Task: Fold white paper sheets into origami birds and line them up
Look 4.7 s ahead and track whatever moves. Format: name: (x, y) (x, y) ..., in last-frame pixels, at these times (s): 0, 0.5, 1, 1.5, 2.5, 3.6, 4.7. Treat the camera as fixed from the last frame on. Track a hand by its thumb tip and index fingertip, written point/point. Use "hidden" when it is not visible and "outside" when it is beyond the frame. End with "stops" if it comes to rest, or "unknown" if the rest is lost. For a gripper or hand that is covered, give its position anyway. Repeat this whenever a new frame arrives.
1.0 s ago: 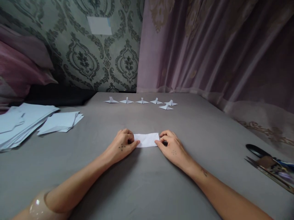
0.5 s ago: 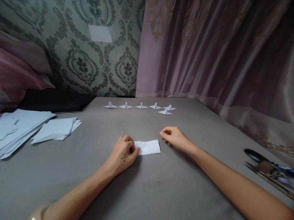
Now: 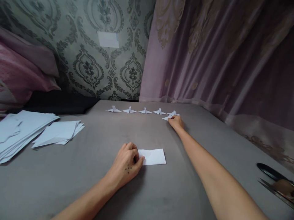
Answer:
left hand: (143, 157)/(137, 164) (143, 157)/(137, 165) (144, 157)/(137, 165) (145, 159)/(137, 163) (145, 159)/(137, 164) (146, 160)/(135, 165) (155, 178)/(162, 167)
right hand: (169, 120)/(169, 120) (172, 119)/(170, 118) (177, 123)/(173, 121) (160, 138)/(157, 138) (169, 123)/(168, 124) (161, 170)/(157, 170) (166, 168)/(163, 170)

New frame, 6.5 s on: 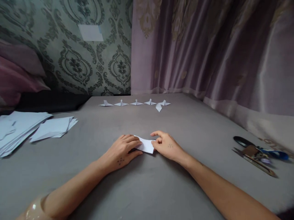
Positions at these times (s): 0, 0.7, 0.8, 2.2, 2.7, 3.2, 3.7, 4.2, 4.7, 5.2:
white paper sheet: (144, 145) (143, 138) (143, 140) (143, 140) (142, 140) (143, 141) (144, 141) (143, 138) (141, 142) (141, 141)
left hand: (142, 152)/(144, 146) (142, 137)/(144, 141) (143, 139)/(143, 140) (140, 143)/(138, 148) (140, 147)/(146, 147) (140, 146)/(139, 149) (142, 146)/(139, 149) (139, 145)/(138, 148) (137, 145)/(138, 148) (137, 141)/(136, 147)
right hand: (153, 143)/(150, 136) (148, 137)/(147, 137) (146, 140)/(146, 135) (148, 141)/(151, 145) (148, 142)/(142, 139) (151, 142)/(147, 140) (151, 142)/(147, 139) (151, 140)/(145, 140) (148, 145)/(147, 147) (147, 140)/(148, 145)

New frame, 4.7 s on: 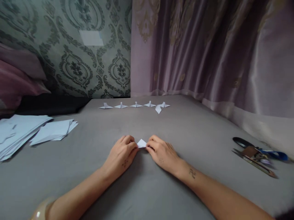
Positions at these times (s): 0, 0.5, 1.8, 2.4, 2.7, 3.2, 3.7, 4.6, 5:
left hand: (138, 148)/(138, 151) (137, 143)/(136, 150) (134, 153)/(136, 156) (131, 153)/(132, 159) (135, 149)/(134, 147) (137, 146)/(138, 148) (139, 144)/(141, 145) (144, 148)/(143, 141) (141, 141)/(142, 137)
right hand: (148, 147)/(147, 149) (147, 142)/(149, 148) (148, 149)/(143, 151) (153, 148)/(150, 153) (157, 146)/(151, 150) (152, 143)/(149, 143) (148, 144)/(149, 137) (148, 144)/(144, 139) (148, 144)/(143, 144)

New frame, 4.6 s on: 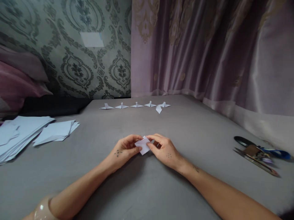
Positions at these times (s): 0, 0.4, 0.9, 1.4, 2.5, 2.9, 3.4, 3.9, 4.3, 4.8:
white paper sheet: (143, 145) (143, 142) (140, 138) (140, 142) (140, 137) (140, 137) (139, 139) (140, 139) (138, 137) (136, 136)
left hand: (144, 148)/(143, 141) (142, 141)/(143, 137) (138, 139)/(138, 129) (138, 143)/(140, 130) (144, 145)/(138, 126) (144, 145)/(146, 137) (145, 146)/(145, 139) (146, 147)/(146, 140) (145, 145)/(145, 138) (144, 143)/(143, 136)
right hand: (149, 144)/(144, 139) (149, 144)/(144, 143) (148, 150)/(139, 151) (149, 136)/(147, 137) (144, 143)/(146, 148) (144, 146)/(146, 150) (145, 144)/(147, 149) (146, 147)/(147, 151) (145, 145)/(148, 147) (143, 144)/(145, 146)

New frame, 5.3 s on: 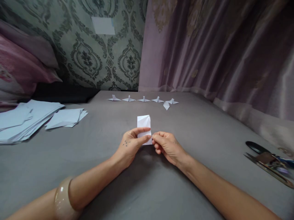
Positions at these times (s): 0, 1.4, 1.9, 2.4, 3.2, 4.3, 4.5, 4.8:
white paper sheet: (145, 130) (144, 141) (146, 145) (146, 147) (145, 145) (140, 137) (142, 133) (141, 134)
left hand: (153, 136)/(150, 129) (149, 134)/(148, 126) (153, 138)/(153, 131) (150, 135)/(149, 124) (147, 139)/(147, 129) (131, 127)/(131, 118) (148, 143)/(146, 141) (142, 147)/(142, 151)
right hand: (151, 138)/(154, 140) (150, 152)/(152, 153) (156, 138)/(155, 139) (155, 136)/(155, 141) (158, 134)/(156, 138) (153, 142)/(148, 142) (153, 143)/(149, 142) (155, 145)/(151, 145)

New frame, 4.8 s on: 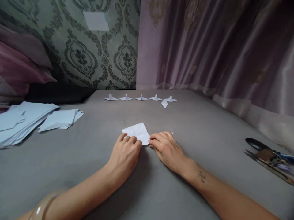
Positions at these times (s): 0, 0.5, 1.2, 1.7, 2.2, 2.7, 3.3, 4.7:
white paper sheet: (137, 134) (138, 133) (137, 132) (138, 132) (138, 132) (139, 131) (141, 130) (142, 130)
left hand: (139, 147)/(139, 152) (140, 139)/(137, 143) (139, 138)/(137, 141) (140, 139)/(136, 141) (141, 143)/(136, 140) (133, 136)/(137, 141) (141, 139)/(143, 140) (139, 143)/(147, 145)
right hand: (152, 145)/(148, 145) (151, 141)/(150, 143) (150, 139)/(152, 141) (156, 138)/(152, 137) (157, 145)/(148, 143) (153, 149)/(147, 143) (152, 151)/(145, 146) (150, 149)/(144, 140)

